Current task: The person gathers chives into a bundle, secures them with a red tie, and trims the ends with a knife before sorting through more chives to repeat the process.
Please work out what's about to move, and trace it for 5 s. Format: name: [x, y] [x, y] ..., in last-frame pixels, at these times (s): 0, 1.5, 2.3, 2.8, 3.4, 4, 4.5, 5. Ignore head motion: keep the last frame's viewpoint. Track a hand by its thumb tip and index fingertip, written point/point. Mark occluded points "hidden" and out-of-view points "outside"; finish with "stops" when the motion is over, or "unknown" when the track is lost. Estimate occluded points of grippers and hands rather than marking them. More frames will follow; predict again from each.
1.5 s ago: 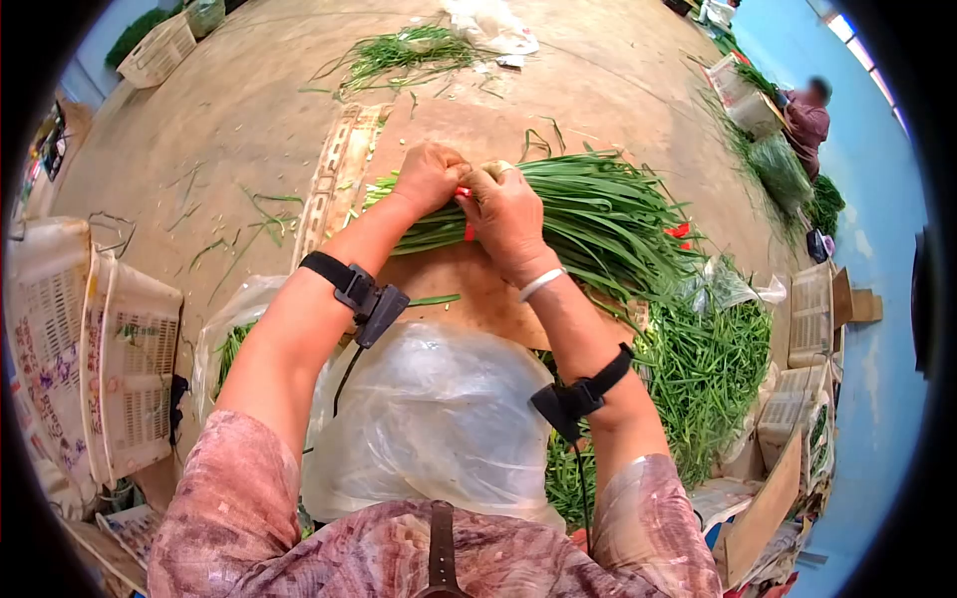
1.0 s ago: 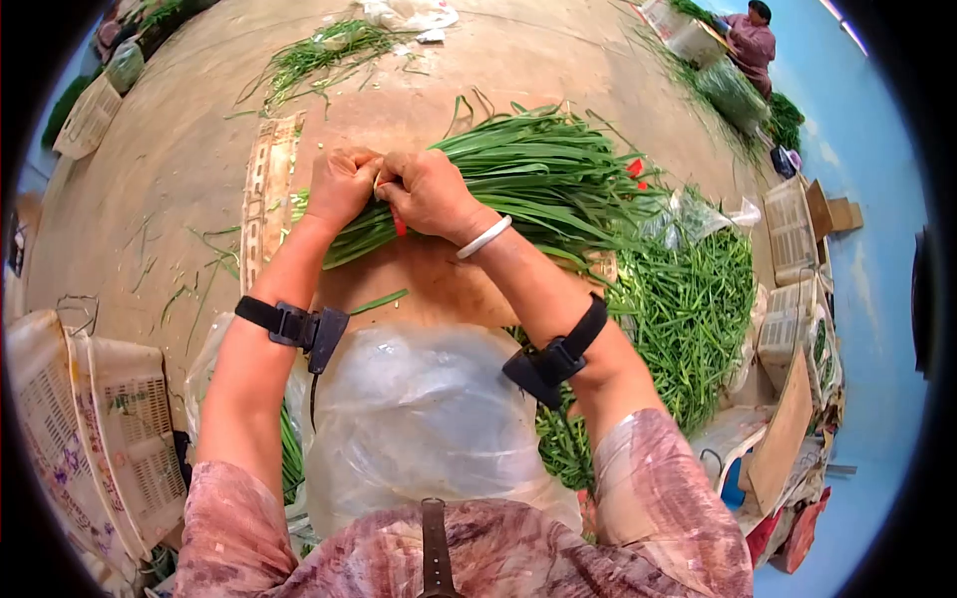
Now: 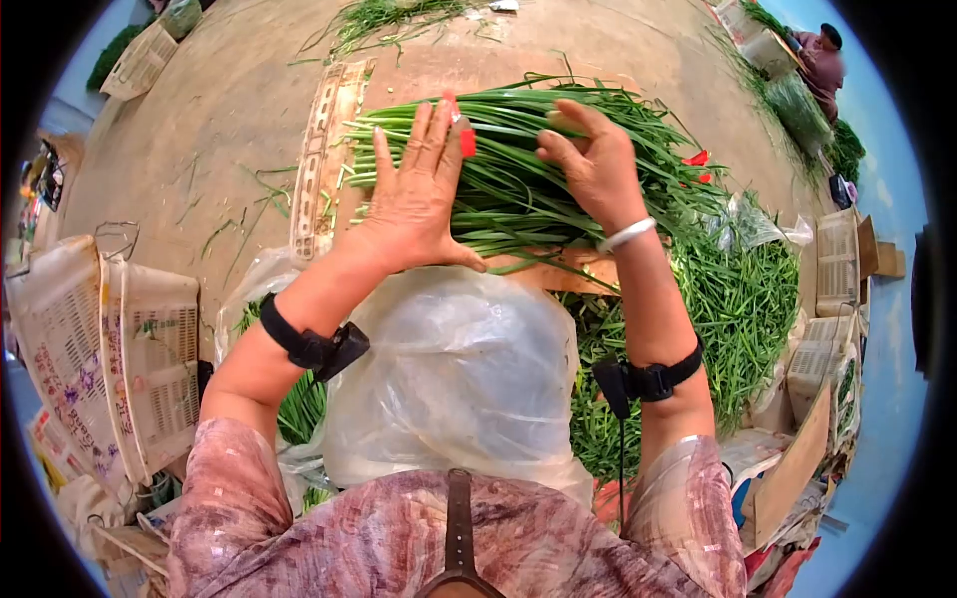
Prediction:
bundle of green chives: [516, 167] [529, 136] [525, 128] [521, 119] [520, 121] [518, 125] [514, 138] [520, 139]
red tie: [464, 132] [481, 117] [482, 96] [483, 87] [471, 86] [458, 97] [457, 172] [460, 165]
left hand: [474, 249]/[460, 107] [448, 171]/[472, 76] [440, 155]/[467, 79] [438, 149]/[468, 72] [452, 151]/[475, 84] [462, 95]/[465, 95] [449, 145]/[463, 132] [459, 139]/[470, 122]
right hand: [543, 130]/[553, 108] [504, 160]/[494, 105] [469, 182]/[485, 182] [470, 172]/[479, 171] [464, 175]/[476, 175] [454, 157]/[464, 157] [463, 147]/[469, 147] [465, 133]/[469, 135]

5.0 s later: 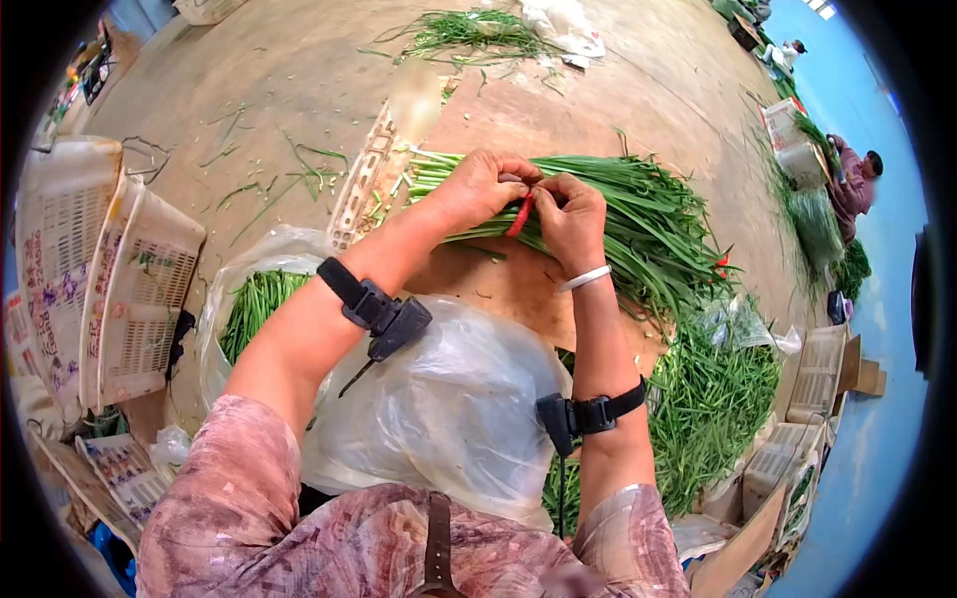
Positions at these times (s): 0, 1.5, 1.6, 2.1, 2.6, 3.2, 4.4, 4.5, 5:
red tie: [522, 214] [524, 180] [524, 180] [524, 169] [534, 168] [518, 203] [519, 213] [519, 215] [526, 206]
left hand: [529, 189]/[542, 176] [527, 177]/[522, 156] [525, 175]/[522, 155] [521, 166]/[516, 152] [525, 165]/[528, 158] [522, 175]/[518, 170] [521, 170]/[510, 163] [523, 174]/[509, 167] [513, 193]/[504, 198]
right hand: [536, 186]/[539, 189] [518, 194]/[531, 183] [518, 190]/[530, 182] [522, 184]/[522, 180] [524, 191]/[531, 186] [505, 209]/[524, 184] [530, 205]/[530, 196] [532, 208]/[535, 200] [546, 182]/[554, 188]

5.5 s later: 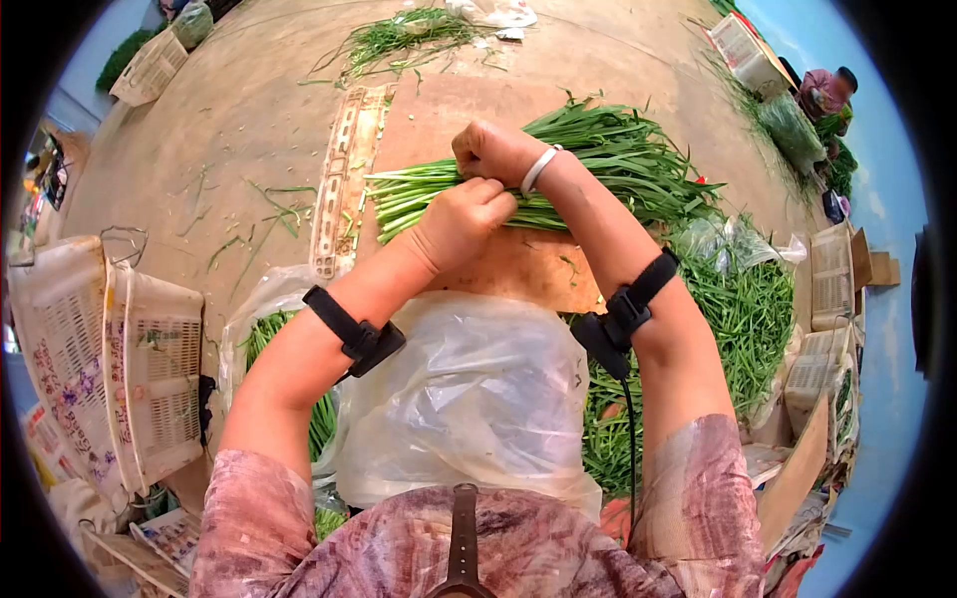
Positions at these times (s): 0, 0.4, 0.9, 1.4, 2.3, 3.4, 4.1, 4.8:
bundle of green chives: [538, 176] [548, 180] [544, 171] [545, 170] [543, 176] [561, 179] [551, 179] [460, 119]
left hand: [494, 211]/[497, 212] [504, 198]/[492, 198] [481, 156]/[480, 163] [476, 179]/[476, 167] [485, 229]/[493, 218] [499, 232]/[500, 142] [452, 233]/[431, 140] [436, 190]/[361, 78]
right hand: [471, 164]/[471, 162] [513, 177]/[523, 161] [502, 199]/[507, 192] [510, 194]/[512, 185] [503, 153]/[516, 135] [618, 196]/[639, 196] [669, 205]/[669, 184] [414, 111]/[429, 3]

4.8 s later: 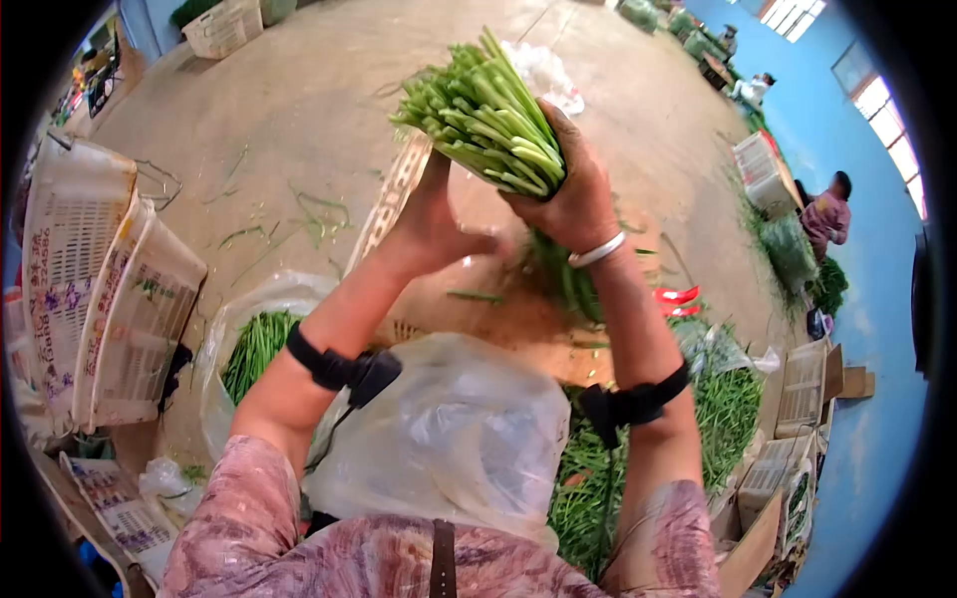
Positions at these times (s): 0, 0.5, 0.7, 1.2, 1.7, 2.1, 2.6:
bundle of green chives: [541, 202] [539, 237] [519, 268] [554, 287] [543, 277] [535, 274] [556, 282]
wooden-handled knife: hidden hidden [636, 443] [636, 443] [632, 443] [699, 464] [653, 348]
left hand: [505, 250]/[472, 138] [598, 300]/[669, 225] [552, 331]/[615, 266] [559, 322]/[619, 270] [561, 330]/[622, 264] [554, 310]/[608, 258] [582, 316]/[625, 252]
right hand: [508, 183]/[548, 103] [593, 354]/[607, 317] [634, 447]/[634, 437] [587, 510]/[584, 512] [578, 468]/[582, 474] [662, 495]/[654, 496] [631, 423]/[643, 420]

